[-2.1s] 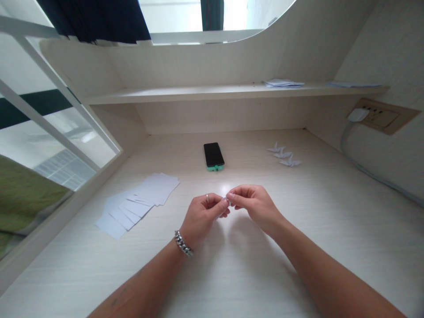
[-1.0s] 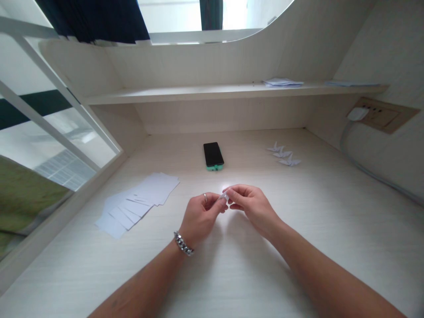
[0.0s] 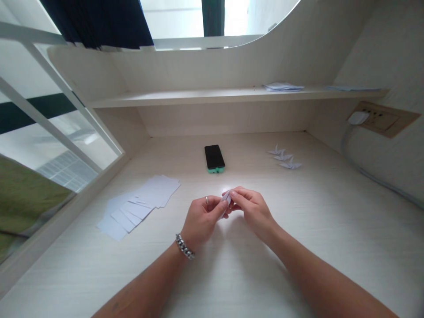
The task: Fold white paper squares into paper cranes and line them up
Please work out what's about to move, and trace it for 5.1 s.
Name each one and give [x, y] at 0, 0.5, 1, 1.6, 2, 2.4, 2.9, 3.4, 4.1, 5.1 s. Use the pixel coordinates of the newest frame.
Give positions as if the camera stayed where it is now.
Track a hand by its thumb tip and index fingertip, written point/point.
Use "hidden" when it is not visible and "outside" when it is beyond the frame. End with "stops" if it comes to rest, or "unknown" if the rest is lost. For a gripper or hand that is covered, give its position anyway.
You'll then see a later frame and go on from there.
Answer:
partly folded white paper crane: [227, 199] [227, 199] [220, 199] [219, 204] [218, 203] [221, 197] [220, 193] [221, 195] [225, 199] [225, 203]
left hand: [231, 202]/[232, 208] [231, 202]/[229, 208] [223, 199]/[219, 199] [221, 196]/[213, 190] [215, 191]/[209, 182] [220, 193]/[221, 198] [207, 185]/[208, 190] [222, 198]/[218, 195] [227, 205]/[224, 201] [227, 204]/[225, 201]
right hand: [228, 192]/[223, 199] [228, 193]/[229, 198] [222, 201]/[224, 205] [219, 206]/[225, 216] [219, 206]/[223, 214] [222, 198]/[223, 208] [222, 197]/[221, 205] [223, 198]/[220, 203] [225, 205]/[226, 200] [227, 206]/[229, 200]

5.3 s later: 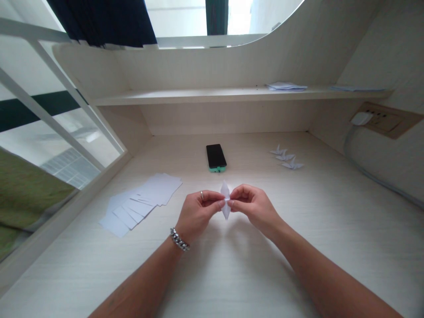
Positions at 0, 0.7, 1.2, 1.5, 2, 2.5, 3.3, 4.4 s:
left hand: [228, 203]/[225, 200] [226, 203]/[222, 199] [226, 202]/[214, 196] [225, 201]/[214, 195] [225, 199]/[215, 193] [225, 199]/[213, 192] [228, 202]/[229, 195] [228, 205]/[226, 201]

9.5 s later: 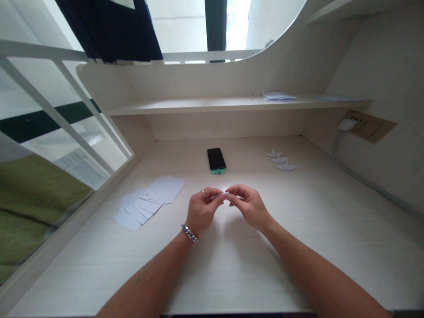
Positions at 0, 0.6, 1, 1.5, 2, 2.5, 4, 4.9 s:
left hand: [227, 196]/[224, 196] [227, 194]/[223, 193] [227, 194]/[223, 193] [228, 197]/[225, 195] [222, 192]/[219, 185] [227, 195]/[222, 192] [224, 193]/[218, 192] [230, 198]/[225, 196]

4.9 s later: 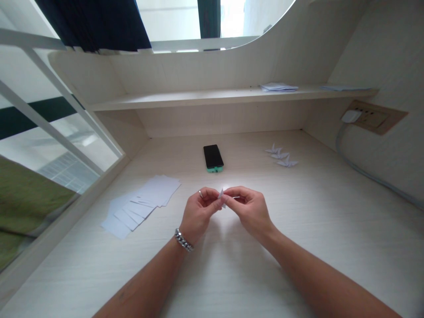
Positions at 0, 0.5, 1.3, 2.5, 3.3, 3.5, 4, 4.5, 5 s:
partly folded white paper crane: [222, 197] [223, 197] [224, 200] [223, 199] [223, 196] [224, 197] [224, 197] [225, 193] [228, 185]
left hand: [227, 201]/[221, 198] [228, 200]/[222, 199] [228, 201]/[222, 200] [225, 201]/[220, 196] [227, 203]/[220, 195] [226, 202]/[219, 194] [226, 202]/[217, 195] [229, 195]/[227, 198] [229, 188]/[227, 194]
right hand: [223, 197]/[222, 195] [224, 196]/[223, 194] [224, 194]/[224, 194] [222, 199]/[224, 199] [224, 197]/[224, 195] [222, 200]/[225, 204] [223, 200]/[227, 204] [228, 189]/[229, 192] [226, 185]/[227, 188]

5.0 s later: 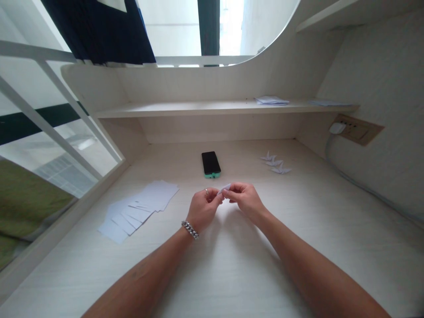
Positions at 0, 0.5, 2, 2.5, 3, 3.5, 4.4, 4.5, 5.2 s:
partly folded white paper crane: [225, 190] [224, 196] [223, 197] [225, 196] [226, 198] [223, 194] [219, 197] [219, 197] [222, 199]
left hand: [226, 193]/[224, 199] [226, 199]/[224, 206] [226, 200]/[225, 203] [226, 200]/[224, 205] [228, 202]/[225, 205] [224, 199]/[220, 197] [221, 194]/[221, 197] [221, 194]/[221, 198] [224, 197]/[226, 200]
right hand: [223, 190]/[224, 193] [223, 198]/[226, 202] [224, 195]/[226, 198] [224, 197]/[227, 202] [228, 191]/[228, 196] [226, 191]/[225, 190] [223, 197]/[218, 195] [223, 198]/[219, 195] [223, 197]/[222, 195]

